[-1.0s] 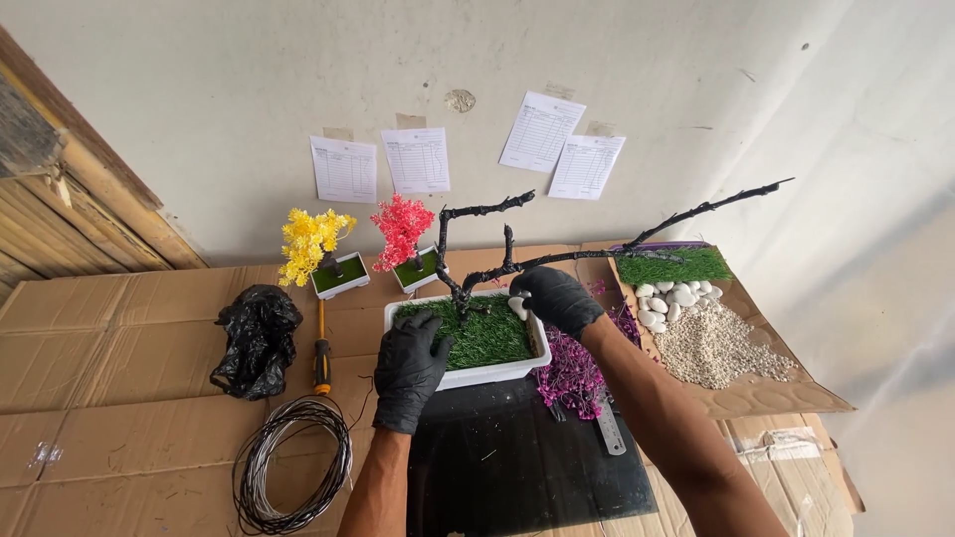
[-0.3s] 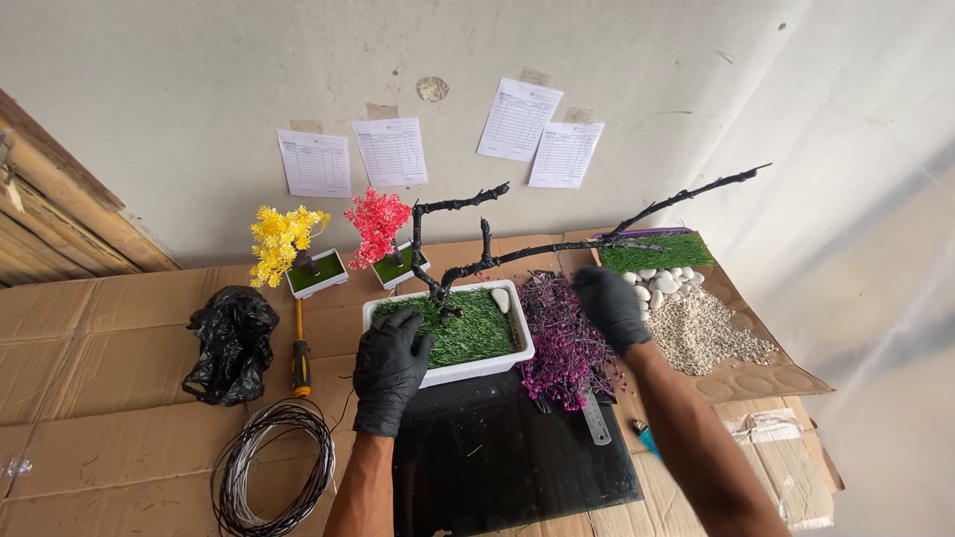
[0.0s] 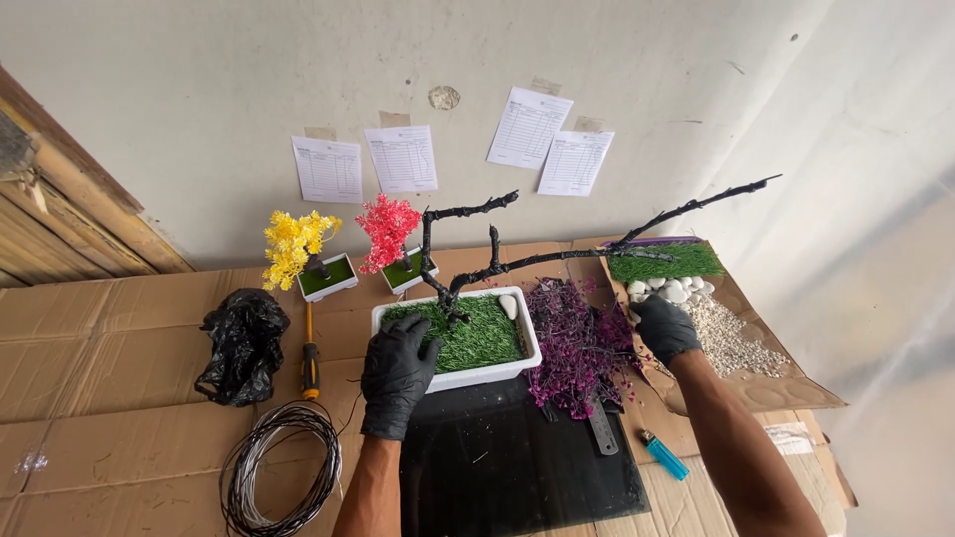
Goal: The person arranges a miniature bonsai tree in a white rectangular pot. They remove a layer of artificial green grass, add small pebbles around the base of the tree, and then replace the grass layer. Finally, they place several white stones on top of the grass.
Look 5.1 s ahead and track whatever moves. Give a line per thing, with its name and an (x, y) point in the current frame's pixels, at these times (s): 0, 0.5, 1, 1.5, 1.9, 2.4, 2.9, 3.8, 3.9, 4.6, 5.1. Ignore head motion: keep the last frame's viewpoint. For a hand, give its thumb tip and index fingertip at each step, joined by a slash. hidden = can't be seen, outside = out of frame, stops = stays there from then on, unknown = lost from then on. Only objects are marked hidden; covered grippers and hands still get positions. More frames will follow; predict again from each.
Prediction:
white oval stone: hidden (608, 295) (525, 319) (512, 327) stops
small round white stone: (649, 327) (649, 327) (649, 327) (649, 327) (649, 327) (649, 327) (603, 333) (522, 343) stops
right hand: (631, 322)/(627, 309) (613, 294)/(615, 291) (528, 317)/(531, 320) (511, 334)/(511, 335) (511, 338)/(508, 327) (580, 311)/(575, 303) (647, 309)/(648, 303) (520, 355)/(512, 334) (519, 357)/(512, 336) (551, 322)/(549, 313) (641, 300)/(644, 291)

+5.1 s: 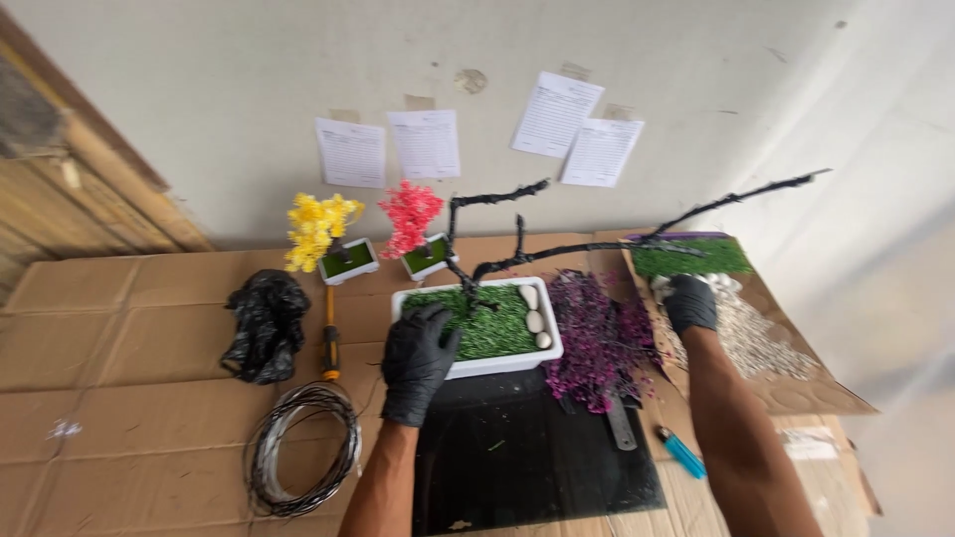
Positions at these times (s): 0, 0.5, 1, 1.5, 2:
right hand: (664, 293)/(667, 284) (580, 284)/(589, 266) (494, 301)/(492, 285) (502, 295)/(504, 288) (656, 270)/(651, 260)

